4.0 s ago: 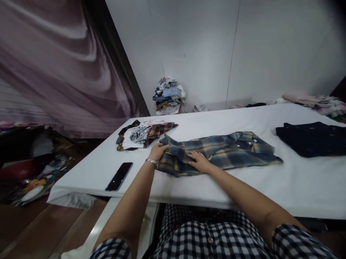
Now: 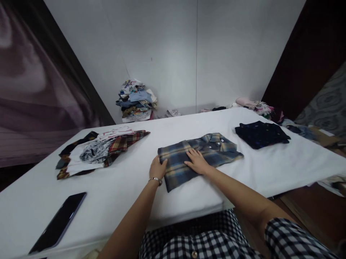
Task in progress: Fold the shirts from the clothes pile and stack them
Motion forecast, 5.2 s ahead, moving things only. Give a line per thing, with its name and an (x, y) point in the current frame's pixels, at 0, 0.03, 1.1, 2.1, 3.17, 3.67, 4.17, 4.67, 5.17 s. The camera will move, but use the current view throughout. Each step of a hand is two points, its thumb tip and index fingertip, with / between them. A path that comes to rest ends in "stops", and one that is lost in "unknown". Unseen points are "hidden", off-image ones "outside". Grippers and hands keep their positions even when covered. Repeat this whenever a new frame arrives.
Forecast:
blue and yellow plaid shirt: (199, 158) (199, 158) (194, 161) (204, 152) (194, 164) (184, 165) (182, 171) (183, 170) (192, 165)
left hand: (166, 159)/(161, 155) (166, 159)/(160, 156) (166, 157)/(159, 155) (182, 145)/(183, 148) (156, 170)/(151, 165) (117, 171)/(138, 169) (121, 190)/(118, 187) (132, 177)/(131, 172) (146, 173)/(144, 167)
right hand: (185, 161)/(186, 152) (185, 161)/(186, 152) (179, 162)/(178, 156) (204, 141)/(192, 150) (180, 163)/(180, 161) (127, 184)/(125, 173) (140, 190)/(139, 179) (143, 178)/(141, 175) (162, 174)/(163, 164)

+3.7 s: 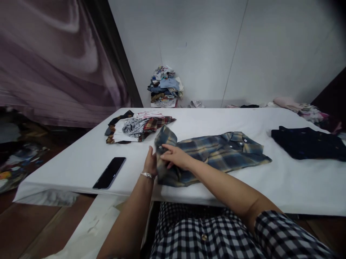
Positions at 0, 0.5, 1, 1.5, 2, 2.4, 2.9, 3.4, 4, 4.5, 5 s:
blue and yellow plaid shirt: (211, 154) (206, 159) (209, 158) (218, 156) (217, 155) (217, 155) (217, 155) (214, 156) (215, 155) (226, 151) (224, 152)
left hand: (151, 146)/(166, 148) (151, 162)/(149, 159) (162, 153)/(161, 149) (173, 153)/(172, 148) (181, 160)/(177, 153) (183, 164)/(178, 155) (182, 164)/(179, 152) (169, 159)/(164, 154) (176, 155)/(172, 152) (211, 148)/(205, 140) (198, 149)/(195, 145)
right hand: (161, 157)/(158, 149) (166, 166)/(165, 157) (172, 156)/(169, 154) (187, 157)/(188, 149) (188, 160)/(185, 146) (180, 158)/(177, 147) (171, 158)/(173, 151) (177, 164)/(178, 153) (183, 156)/(182, 149) (218, 139)/(203, 145) (221, 149)/(221, 140)

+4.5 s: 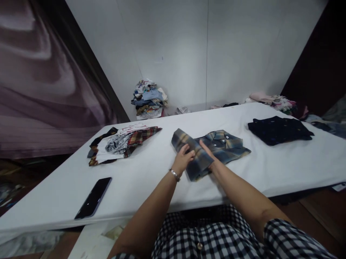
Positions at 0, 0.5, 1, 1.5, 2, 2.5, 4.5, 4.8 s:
blue and yellow plaid shirt: (208, 152) (209, 153) (209, 153) (211, 153) (211, 154) (209, 153) (203, 158) (204, 158)
left hand: (193, 151)/(188, 145) (184, 154)/(181, 151) (187, 150)/(182, 150) (199, 140)/(196, 133) (203, 141)/(202, 135) (200, 139)/(199, 137) unknown
right hand: (199, 141)/(187, 150) (205, 150)/(205, 142) (210, 152)/(207, 145) (227, 168)/(227, 168) (219, 162)/(223, 161) (219, 161)/(221, 163) (231, 170)/(226, 159) (220, 154)/(223, 146)

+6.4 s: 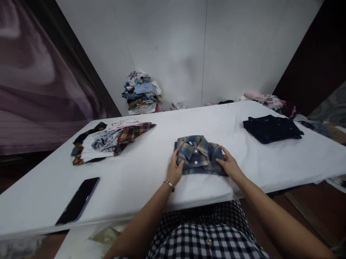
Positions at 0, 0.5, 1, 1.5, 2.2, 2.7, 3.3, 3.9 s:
blue and yellow plaid shirt: (200, 156) (199, 156) (198, 158) (199, 158) (196, 160) (194, 159) (199, 162) (218, 151)
left hand: (182, 161)/(177, 150) (187, 150)/(182, 141) (195, 153)/(190, 146) (180, 150)/(174, 147) (182, 156)/(183, 154) (184, 160)/(183, 157) (188, 167)/(186, 164) (189, 170)/(187, 167)
right hand: (216, 158)/(220, 147) (206, 152)/(206, 138) (197, 153)/(196, 145) (222, 152)/(224, 149) (220, 146)/(211, 150) (216, 157)/(209, 161) (209, 160)/(208, 159) (234, 151)/(231, 147)

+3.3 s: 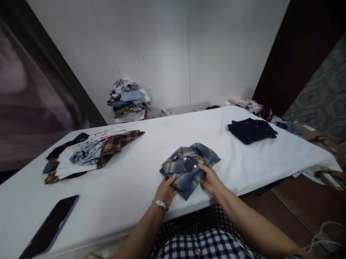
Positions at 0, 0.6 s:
blue and yellow plaid shirt: (188, 168) (205, 155)
right hand: (198, 165)/(197, 163) (220, 154)/(217, 150)

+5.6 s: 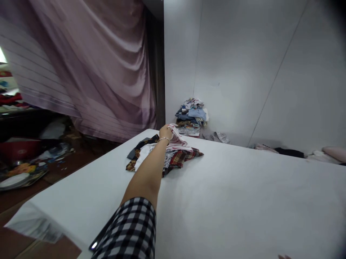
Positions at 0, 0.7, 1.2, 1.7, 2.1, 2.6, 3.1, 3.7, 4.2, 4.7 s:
white shirt with red stripes: (176, 138) (241, 188) (320, 239) outside outside (249, 203) (232, 199) (248, 204) (239, 215) (226, 210)
left hand: (170, 128)/(172, 129) (287, 235)/(298, 236) (245, 231)/(240, 198) (233, 202)/(239, 203) (240, 148)/(250, 139) (216, 150)/(211, 147) (246, 235)/(240, 216) (219, 244)/(225, 254) (198, 184)/(192, 176) (196, 179)/(192, 179)

